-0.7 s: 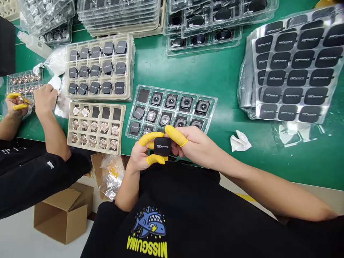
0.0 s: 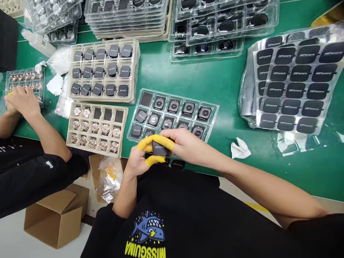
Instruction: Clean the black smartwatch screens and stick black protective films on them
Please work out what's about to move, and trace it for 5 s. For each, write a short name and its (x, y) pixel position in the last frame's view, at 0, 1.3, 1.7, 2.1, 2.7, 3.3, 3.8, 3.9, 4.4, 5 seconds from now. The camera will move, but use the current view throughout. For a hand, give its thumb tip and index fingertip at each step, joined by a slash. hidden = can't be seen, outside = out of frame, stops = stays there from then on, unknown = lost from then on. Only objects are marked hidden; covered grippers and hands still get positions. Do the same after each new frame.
black smartwatch with black film: (160, 148) (146, 99) stops
black smartwatch: (160, 103) (160, 104) (163, 113) (154, 148) (158, 150) (149, 149) (146, 145) (149, 146) (152, 148) (161, 151)
white cleaning cloth: (240, 149) (240, 149) (240, 149) (240, 149) (240, 149) (240, 149) (240, 149) (240, 149) (240, 149) (167, 161)
clear peel-off screen film: hidden hidden hidden hidden hidden (221, 130) (334, 133) (302, 128) hidden hidden
left hand: (163, 163)/(159, 138) (144, 172)/(143, 149) (150, 158)/(148, 140) (156, 155)/(157, 143) (163, 164)/(159, 136) (155, 163)/(146, 140) (149, 156)/(140, 134) (150, 157)/(143, 136) (155, 161)/(144, 138) (166, 169)/(163, 141)
right hand: (156, 142)/(163, 150) (160, 108)/(162, 102) (161, 116)/(160, 104) (150, 152)/(150, 141) (156, 147)/(158, 143) (224, 137)/(228, 137) (335, 144)/outside (313, 135)/(327, 134) (264, 143)/(269, 140) (173, 160)/(168, 162)

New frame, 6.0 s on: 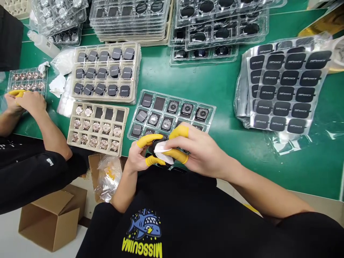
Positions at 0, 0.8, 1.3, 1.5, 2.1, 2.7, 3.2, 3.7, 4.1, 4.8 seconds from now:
white cleaning cloth: (163, 151) (165, 146) (172, 146) (178, 135) (168, 134) (157, 149) (176, 143) (162, 157) (181, 133) (156, 151)
left hand: (163, 165)/(160, 137) (163, 164)/(157, 134) (155, 163)/(151, 133) (157, 165)/(152, 135) (157, 162)/(152, 133) (165, 163)/(162, 141) (159, 162)/(154, 133) (159, 161)/(155, 134) (155, 163)/(153, 134) (162, 164)/(160, 138)
right hand: (165, 148)/(162, 149) (169, 137)/(165, 137) (177, 138)/(171, 141) (187, 134)/(183, 133) (173, 125)/(169, 126) (161, 141)/(158, 142) (181, 136)/(178, 135) (164, 144)/(160, 148) (189, 131)/(186, 131) (165, 154)/(155, 156)

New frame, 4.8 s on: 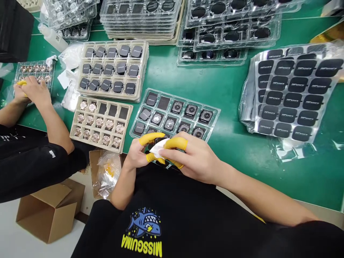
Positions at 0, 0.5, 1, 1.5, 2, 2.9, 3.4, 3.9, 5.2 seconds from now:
white cleaning cloth: (159, 148) (177, 126) (155, 144) (177, 134) (165, 138) (163, 146) (188, 123) (165, 138) (195, 131)
left hand: (164, 161)/(164, 136) (157, 161)/(155, 132) (166, 165)/(163, 138) (157, 160)/(153, 131) (161, 160)/(156, 132) (164, 163)/(158, 134) (158, 167)/(155, 135) (164, 164)/(158, 134) (157, 164)/(155, 134)
right hand: (167, 152)/(158, 153) (184, 127)/(181, 129) (162, 143)/(158, 145) (184, 130)/(180, 132) (168, 131)/(164, 132) (168, 142)/(162, 147) (199, 124)/(195, 125) (170, 144)/(166, 145) (200, 134)/(199, 137)

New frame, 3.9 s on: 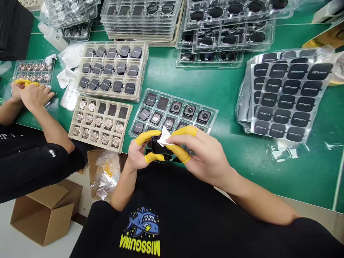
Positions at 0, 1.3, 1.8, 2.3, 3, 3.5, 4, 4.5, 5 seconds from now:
white cleaning cloth: (164, 137) (193, 130) (179, 139) (162, 142) (162, 148) (157, 136) (162, 131) (181, 128) (156, 148)
left hand: (163, 163)/(157, 133) (156, 163)/(154, 133) (161, 165)/(157, 134) (165, 164)/(160, 133) (166, 160)/(164, 136) (164, 165)/(162, 138) (164, 163)/(162, 135) (163, 162)/(157, 133) (165, 163)/(162, 135)
right hand: (169, 143)/(165, 144) (198, 133)/(197, 136) (185, 140)/(184, 142) (163, 149)/(160, 152) (164, 146)/(163, 145) (167, 136)/(166, 139) (168, 134)/(169, 136) (182, 131)/(184, 131) (169, 143)/(163, 147)

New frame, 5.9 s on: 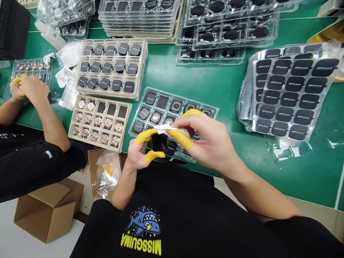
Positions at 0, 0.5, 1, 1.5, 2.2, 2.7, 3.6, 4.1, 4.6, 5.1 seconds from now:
white cleaning cloth: (168, 129) (163, 154) (178, 125) (157, 145) (165, 139) (172, 138) (162, 135) (155, 149) (165, 140) (173, 135)
left hand: (163, 160)/(156, 131) (163, 163)/(158, 135) (159, 169)/(157, 136) (161, 163)/(159, 134) (162, 164)/(158, 134) (159, 161)/(155, 132) (161, 161)/(153, 132) (161, 162)/(153, 133) (159, 162)/(151, 133) (158, 166)/(154, 134)
right hand: (171, 131)/(170, 134) (172, 147)/(172, 153) (182, 130)/(183, 133) (165, 144)/(164, 146) (172, 138)/(171, 141) (182, 137)/(180, 142) (170, 138)/(168, 141) (166, 147)/(163, 149) (174, 140)/(171, 143) (177, 139)/(173, 140)

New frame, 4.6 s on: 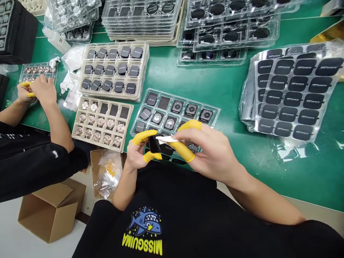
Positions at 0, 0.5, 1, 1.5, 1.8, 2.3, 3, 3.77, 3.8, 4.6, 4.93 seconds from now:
black smartwatch: (154, 144) (157, 145) (157, 146) (157, 146) (161, 146) (158, 146) (168, 155) (173, 163) stops
white cleaning cloth: (166, 139) (173, 134) (171, 138) (168, 153) (165, 149) (197, 147) (253, 146) stops
small clear sheet of black films: (172, 156) (172, 156) (172, 156) (172, 156) (172, 156) (172, 156) (172, 156) (176, 150) stops
left hand: (160, 161)/(152, 133) (159, 165)/(155, 133) (160, 164)/(155, 134) (160, 166)/(155, 134) (165, 166)/(161, 135) (160, 164)/(155, 135) (164, 171)/(159, 142) (174, 180)/(172, 153) (175, 181)/(174, 154) (177, 179)/(179, 158) (177, 182)/(175, 156)
right hand: (175, 139)/(172, 142) (178, 139)/(174, 139) (180, 141)/(171, 141) (183, 155)/(171, 154) (179, 152)/(167, 150) (212, 149)/(198, 149) (208, 157)/(215, 138) (184, 149)/(184, 145) (184, 149)/(184, 145) (182, 145)/(175, 144) (185, 143)/(178, 146)

